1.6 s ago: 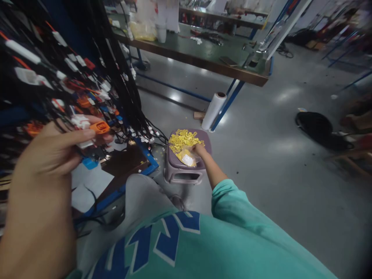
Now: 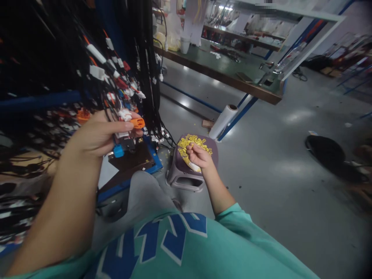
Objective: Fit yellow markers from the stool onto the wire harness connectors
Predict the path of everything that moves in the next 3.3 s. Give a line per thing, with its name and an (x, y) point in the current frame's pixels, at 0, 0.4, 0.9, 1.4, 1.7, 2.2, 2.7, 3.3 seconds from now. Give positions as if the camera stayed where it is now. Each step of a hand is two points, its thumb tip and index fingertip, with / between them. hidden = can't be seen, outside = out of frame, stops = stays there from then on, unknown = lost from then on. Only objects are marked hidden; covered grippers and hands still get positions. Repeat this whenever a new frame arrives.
small yellow marker: hidden hidden (159, 139) (145, 130) (145, 128) (144, 127) (144, 129) hidden
left hand: (138, 127)/(136, 115) (136, 126)/(136, 119) (132, 131)/(136, 122) (136, 134)/(140, 125) (137, 134)/(141, 125) (140, 133)/(142, 125) (141, 133)/(144, 125) (143, 133)/(144, 126)
right hand: (189, 145)/(191, 145) (175, 149)/(178, 147) (159, 141)/(158, 135) (142, 131)/(146, 129) (145, 129)/(146, 126) (143, 129)/(147, 126) (142, 130)/(148, 128) (142, 129)/(150, 126)

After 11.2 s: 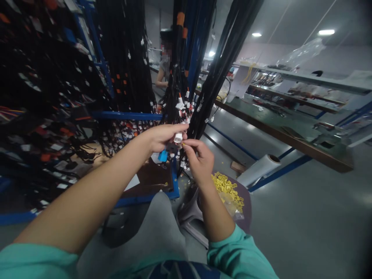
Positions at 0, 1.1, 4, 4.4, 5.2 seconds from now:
black wire harness with coloured connectors: (177, 135) (179, 137) hidden (189, 136) (184, 139)
right hand: (185, 146)/(181, 144) (187, 141)/(185, 145) (220, 199)/(223, 199) (221, 200)/(223, 200) (204, 165)/(205, 161)

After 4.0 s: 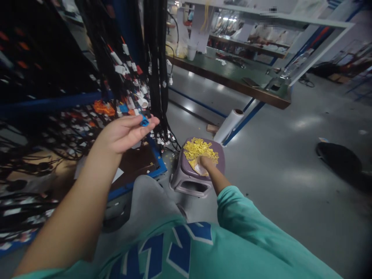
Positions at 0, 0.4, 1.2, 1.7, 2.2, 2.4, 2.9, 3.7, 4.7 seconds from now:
black wire harness with coloured connectors: hidden (142, 109) (136, 114) (135, 114) (132, 111) (133, 111) (133, 109) (133, 109) (135, 112)
right hand: (199, 162)/(202, 160) (200, 161)/(202, 161) (162, 136)/(164, 133) (160, 137)/(162, 132) (161, 135)/(166, 132) (158, 133)/(164, 132) (158, 133)/(159, 133) (158, 132)/(158, 135) (154, 137)/(161, 131)

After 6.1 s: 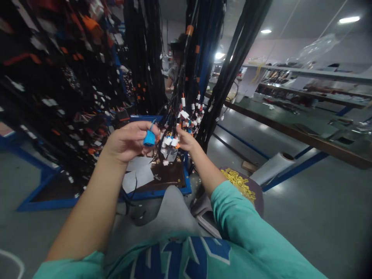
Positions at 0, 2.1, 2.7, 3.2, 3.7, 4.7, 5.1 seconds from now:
black wire harness with coloured connectors: (169, 139) (171, 121) (187, 129) (187, 127) (179, 129) (170, 125) (173, 125)
left hand: (150, 136)/(157, 133) (185, 103)/(185, 92) (187, 99)/(196, 96) (186, 101)/(196, 98) (183, 97)/(185, 105) (170, 97)/(175, 103) (172, 97)/(183, 101)

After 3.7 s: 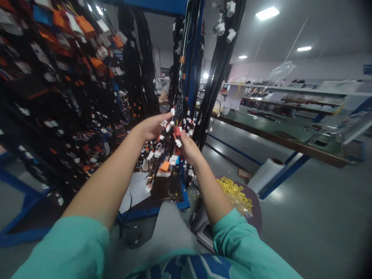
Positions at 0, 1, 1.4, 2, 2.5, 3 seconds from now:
black wire harness with coloured connectors: (172, 141) (164, 138) (166, 138) (162, 140) (152, 138) (150, 138)
left hand: (174, 114)/(176, 121) (163, 115)/(167, 120) (165, 115)/(173, 118) (164, 118)/(168, 122) (158, 118)/(158, 122) (152, 119)/(152, 126)

